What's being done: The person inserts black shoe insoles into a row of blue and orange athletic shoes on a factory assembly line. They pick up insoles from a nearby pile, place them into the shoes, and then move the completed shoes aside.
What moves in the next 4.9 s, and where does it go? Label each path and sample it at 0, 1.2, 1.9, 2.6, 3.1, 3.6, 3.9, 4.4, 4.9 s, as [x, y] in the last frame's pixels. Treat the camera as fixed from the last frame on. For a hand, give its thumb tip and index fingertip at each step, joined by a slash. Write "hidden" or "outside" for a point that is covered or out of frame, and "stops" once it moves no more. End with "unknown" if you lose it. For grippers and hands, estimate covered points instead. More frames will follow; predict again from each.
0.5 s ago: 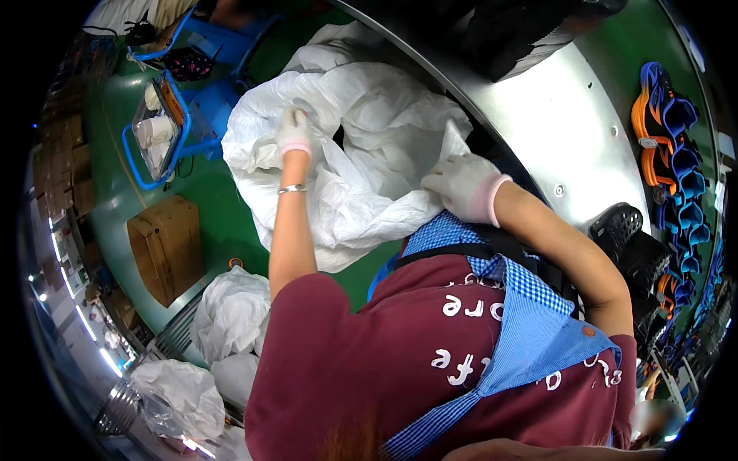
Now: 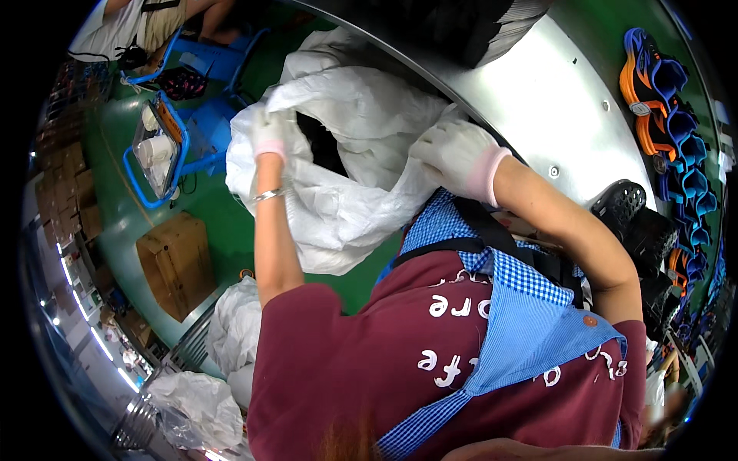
white woven sack: [340, 161] [315, 182] [311, 206] [364, 150] [398, 130] [414, 118] [417, 109] [407, 114] [410, 118]
left hand: [271, 117]/[268, 112] [195, 158]/[189, 161] [233, 111]/[227, 116] [315, 155]/[309, 147] [313, 171]/[311, 159] [318, 169]/[318, 155] [319, 169]/[320, 154] stops
right hand: [427, 167]/[416, 152] [331, 84]/[328, 82] [316, 63]/[326, 66] [399, 246]/[357, 220] [421, 261]/[385, 236] [415, 242]/[396, 222] [412, 236]/[403, 216] [412, 238]/[390, 213] [426, 236]/[399, 207]

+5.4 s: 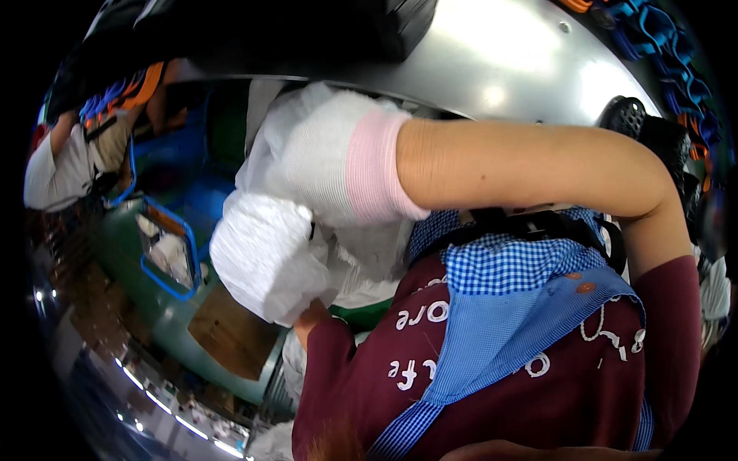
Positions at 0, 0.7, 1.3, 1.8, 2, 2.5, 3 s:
white woven sack: [300, 213] [306, 217] [296, 221] [305, 200] [302, 201] [400, 214] [400, 214]
stack of black perforated shoe pieces: hidden [342, 228] [329, 212] [357, 232] [351, 238] [305, 262] [632, 115]
left hand: [265, 241]/[251, 215] [310, 259]/[294, 229] [282, 251]/[270, 230] [330, 280]/[308, 239] [326, 290]/[302, 247] [272, 345]/[264, 288] [604, 146]/[585, 70]
right hand: [327, 196]/[307, 190] [305, 104]/[307, 94] [282, 134]/[294, 121] [310, 96]/[318, 90] [327, 102]/[337, 94] [418, 187]/[395, 153] [687, 198]/[690, 178]

